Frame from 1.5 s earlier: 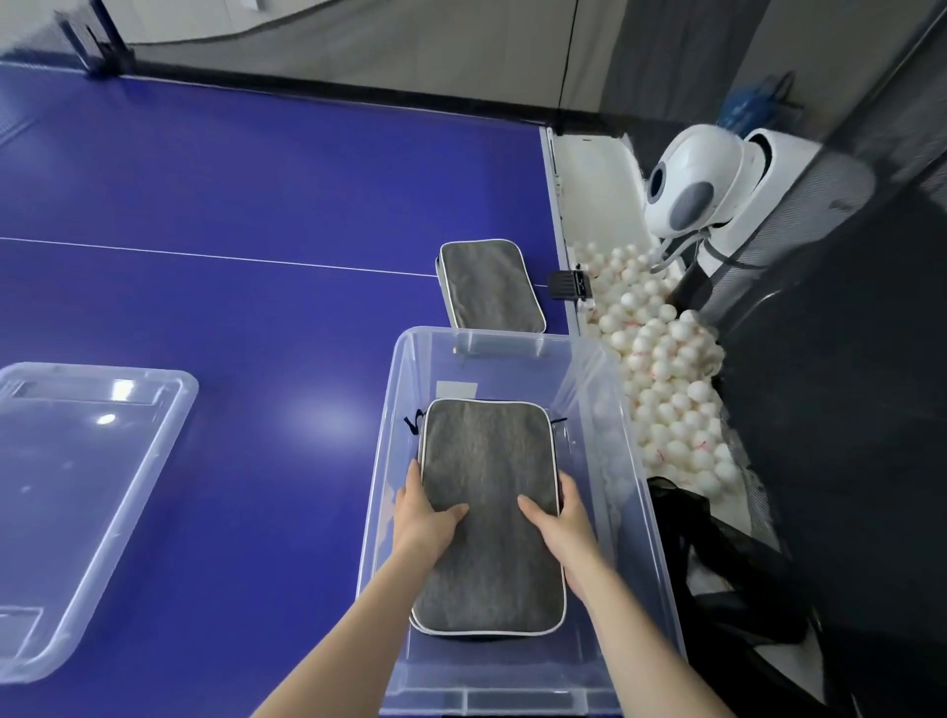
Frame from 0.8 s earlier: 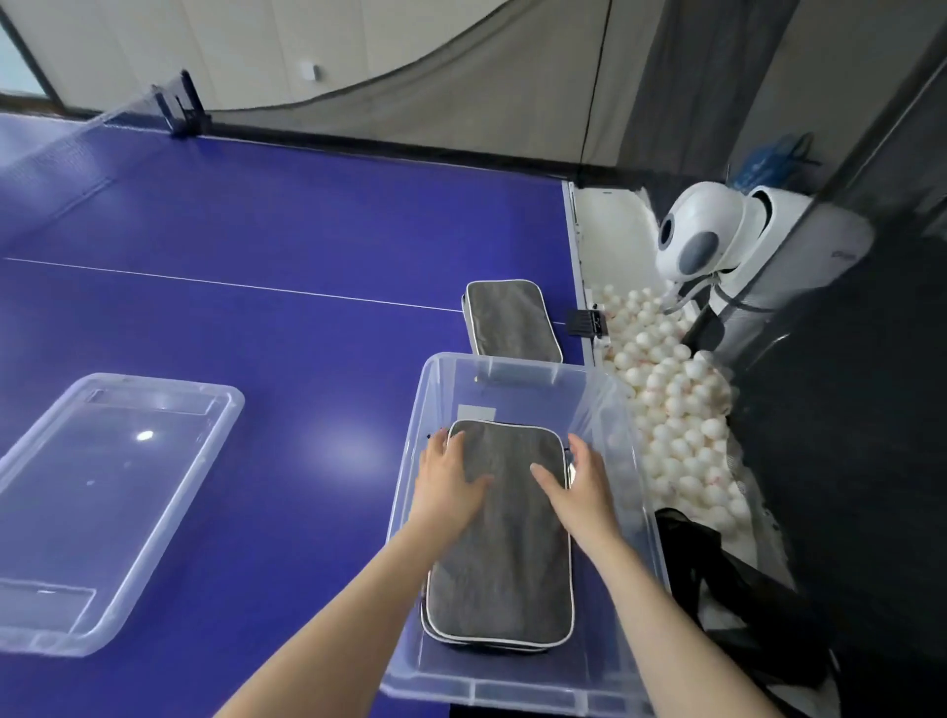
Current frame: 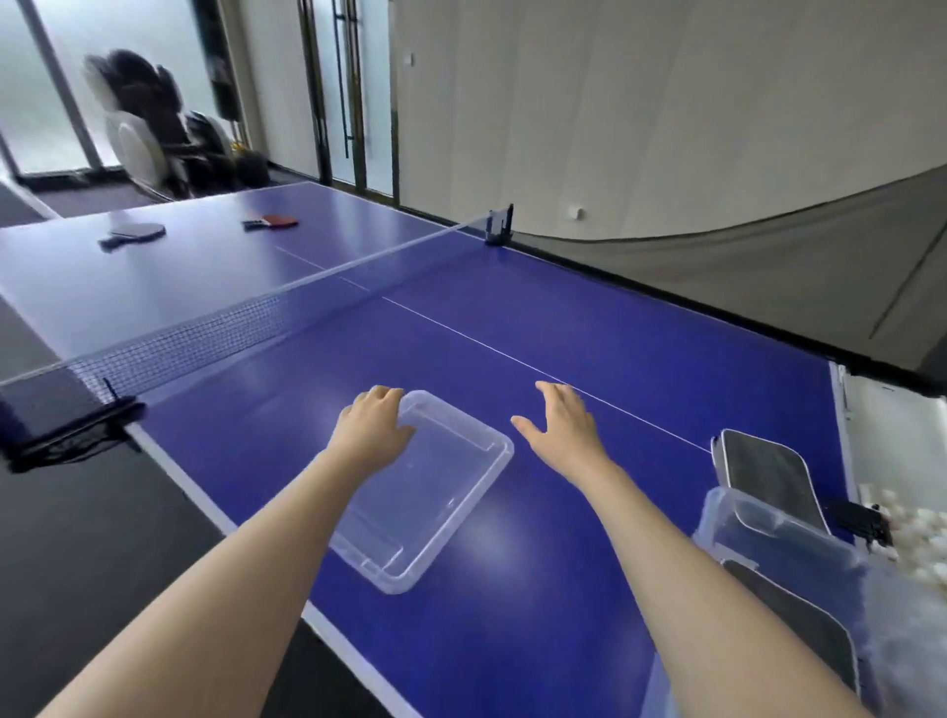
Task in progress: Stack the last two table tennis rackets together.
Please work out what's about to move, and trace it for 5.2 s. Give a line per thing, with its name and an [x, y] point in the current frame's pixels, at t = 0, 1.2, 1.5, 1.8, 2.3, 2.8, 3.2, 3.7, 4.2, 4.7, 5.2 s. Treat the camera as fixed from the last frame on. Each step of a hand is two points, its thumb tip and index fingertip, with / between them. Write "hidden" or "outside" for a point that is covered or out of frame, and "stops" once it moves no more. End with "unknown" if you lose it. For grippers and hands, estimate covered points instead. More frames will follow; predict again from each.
red racket with gray handle: [136, 234] [136, 234] [136, 234] [136, 234] [136, 234] [136, 234] [136, 234] [136, 234] [136, 234] [139, 235] [149, 204]
left hand: [413, 422]/[399, 390] outside outside outside outside outside outside [52, 189]/[58, 185] [97, 217]/[82, 218] [119, 240]/[111, 242] [131, 209]/[126, 209]
right hand: [515, 414]/[541, 380] outside outside outside outside [10, 173]/[37, 166] [47, 178]/[72, 173] [110, 190]/[131, 187] [141, 208]/[159, 208] [157, 217]/[173, 219] [182, 221]/[197, 225]

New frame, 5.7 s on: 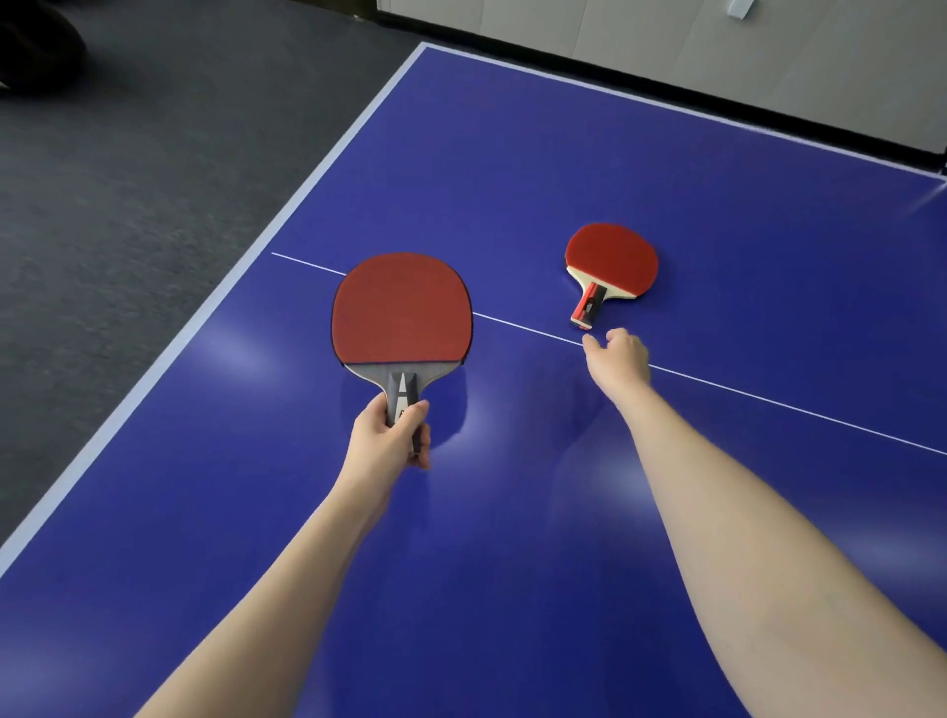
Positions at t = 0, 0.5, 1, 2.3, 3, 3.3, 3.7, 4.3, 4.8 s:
red racket with gray handle: [402, 329] [412, 336] [394, 329] [570, 667] [565, 650] [570, 643] [561, 646] [664, 670] outside
red racket with red-striped wooden handle: [610, 266] [609, 265] [597, 294] outside outside outside hidden hidden hidden
left hand: [420, 404]/[414, 419] [427, 405]/[416, 419] [423, 407]/[422, 420] outside outside outside outside outside outside
right hand: [590, 333]/[610, 338] [575, 307]/[599, 309] [570, 356]/[569, 363] outside outside outside [617, 678]/[605, 678] outside outside

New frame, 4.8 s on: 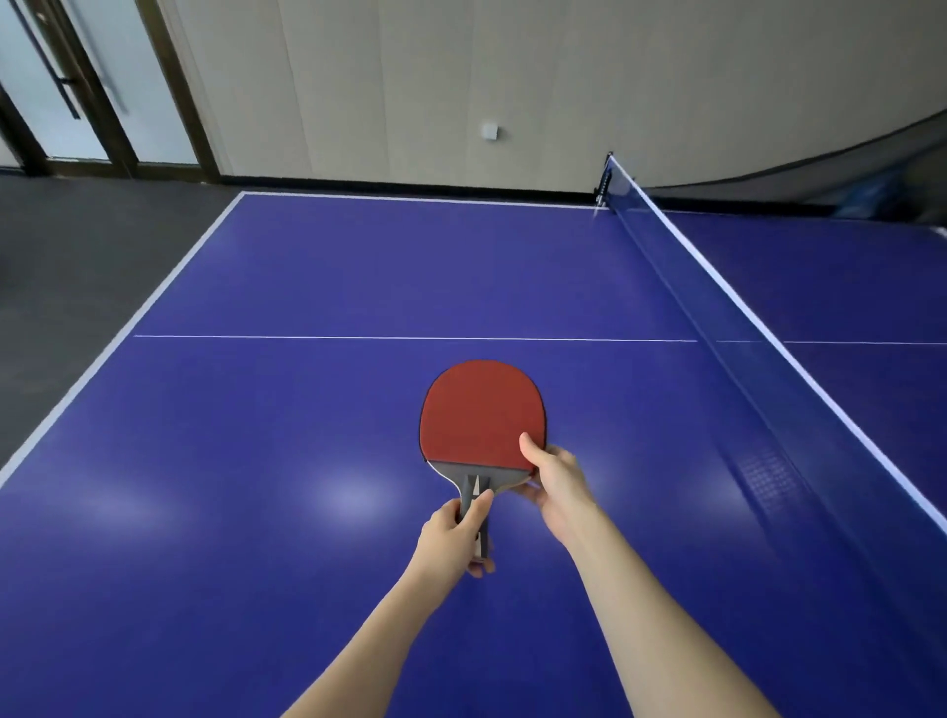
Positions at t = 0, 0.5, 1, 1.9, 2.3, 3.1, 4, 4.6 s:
red racket with gray handle: [482, 431] [696, 480] outside outside outside outside outside outside
left hand: [489, 491]/[484, 524] [673, 556]/[648, 584] outside outside outside outside outside outside
right hand: [518, 435]/[512, 441] [743, 510]/[725, 516] outside unknown

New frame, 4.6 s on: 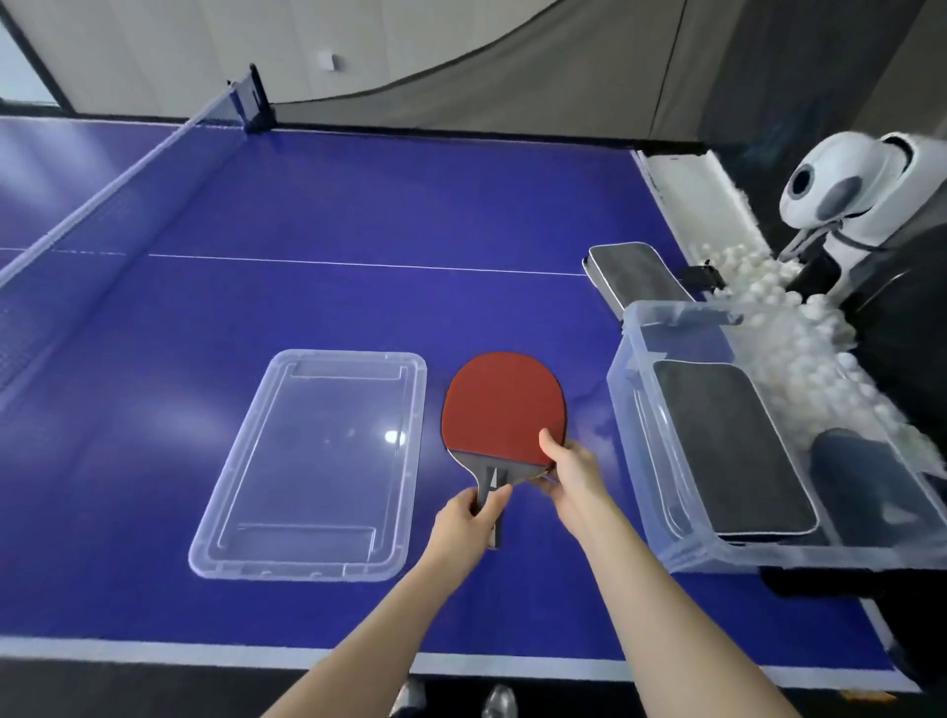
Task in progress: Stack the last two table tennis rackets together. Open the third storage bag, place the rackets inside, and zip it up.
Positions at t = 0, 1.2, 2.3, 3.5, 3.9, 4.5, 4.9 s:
red racket with gray handle: [503, 422] [504, 458] [505, 464] stops
gray zippered racket bag with white piping: [636, 277] [636, 277] [636, 277] [624, 270] [602, 260] [417, 321] [370, 325]
left hand: [505, 482]/[489, 518] [521, 510]/[492, 525] [486, 454]/[463, 435] [487, 453]/[466, 436] [474, 424]/[455, 422] [350, 306]/[346, 313] [316, 328]/[289, 324]
right hand: [538, 433]/[532, 435] [534, 463]/[550, 488] [644, 252]/[649, 255] [663, 291]/[670, 285] [644, 272]/[647, 264] [490, 369]/[486, 348] [377, 227]/[375, 208]

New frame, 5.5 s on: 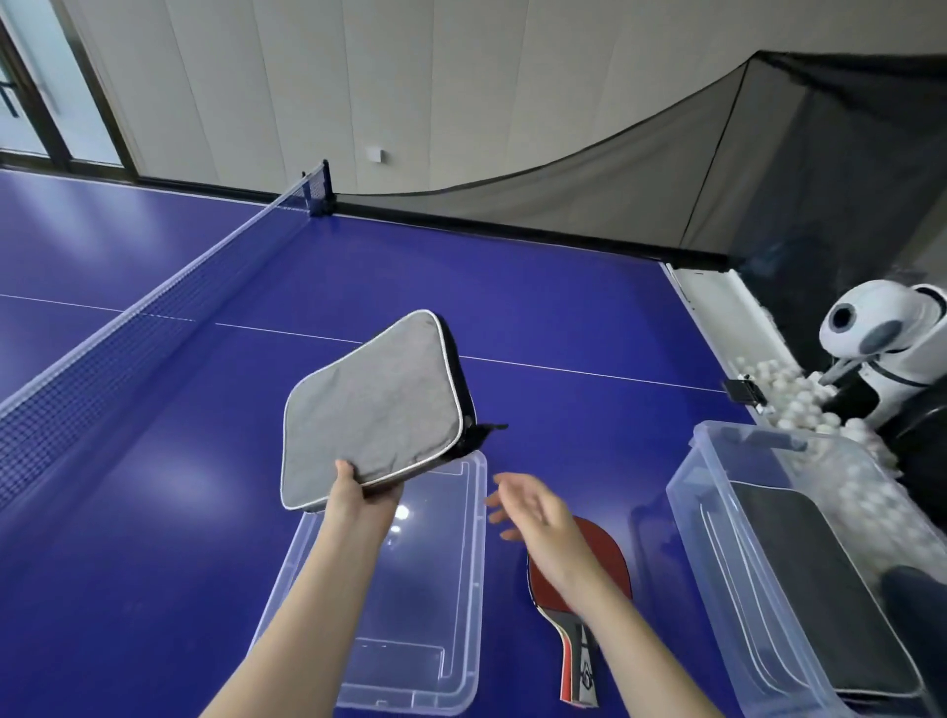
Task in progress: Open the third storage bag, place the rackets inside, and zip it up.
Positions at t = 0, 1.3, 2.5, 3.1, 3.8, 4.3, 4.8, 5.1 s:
gray zippered racket bag with white piping: [377, 410] [454, 439] [492, 509] [471, 481] [478, 495] [423, 510] [361, 550] [361, 568]
left hand: [351, 448]/[368, 439] [399, 446]/[407, 456] [484, 473]/[481, 455] [445, 425]/[441, 430] [531, 499]/[463, 479] [365, 490]/[365, 520] [247, 529]/[252, 535] [249, 542]/[249, 550]
right hand: [498, 487]/[488, 486] [558, 458]/[568, 474] [544, 380]/[527, 387] [569, 404]/[574, 386] [517, 490]/[499, 503] [507, 487]/[503, 521] [503, 551]/[498, 572] [501, 571]/[504, 585]

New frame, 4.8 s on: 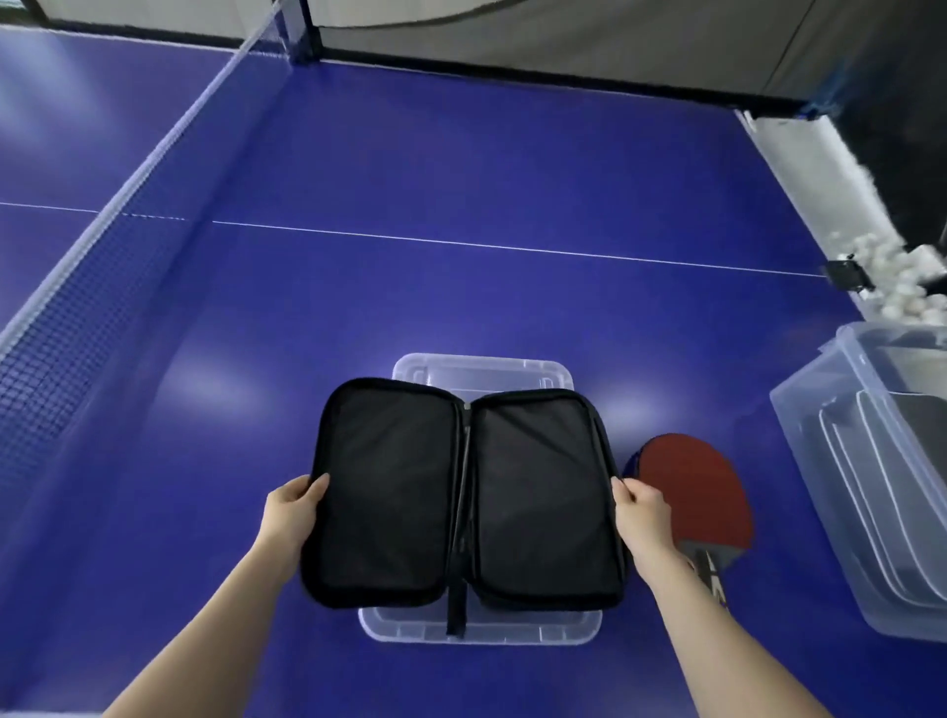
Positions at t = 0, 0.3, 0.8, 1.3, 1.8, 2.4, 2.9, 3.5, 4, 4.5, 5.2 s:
red racket with gray handle: [694, 503] [694, 503] [694, 503] [692, 499] [570, 468] [532, 482] [535, 486] [535, 486] hidden hidden hidden
red racket with red-striped wooden handle: [684, 587] [684, 587] [684, 587] [674, 553] [551, 536] [520, 547] [527, 583] [527, 583] hidden hidden hidden
gray zippered racket bag with white piping: [465, 496] [462, 509] [461, 511] [461, 511] [461, 511] [461, 511] [461, 510] [507, 510] [549, 510] [546, 511] [566, 474]
left hand: [328, 478]/[337, 486] [331, 488]/[333, 497] [475, 514]/[432, 456] [511, 551]/[468, 479] [475, 541]/[426, 472] [471, 532]/[430, 477] [348, 508]/[300, 478] [444, 505]/[434, 475] [566, 546]/[556, 483] [570, 554]/[556, 487] [508, 446]/[456, 450]
right hand: [617, 483]/[620, 510] [612, 501]/[615, 514] [681, 576]/[732, 588] [681, 577]/[710, 586] [554, 549]/[577, 553] [520, 547]/[549, 555] [584, 553]/[586, 564] [588, 501]/[580, 510] [590, 485]/[593, 480] [572, 494]/[584, 501] [591, 446]/[589, 452]

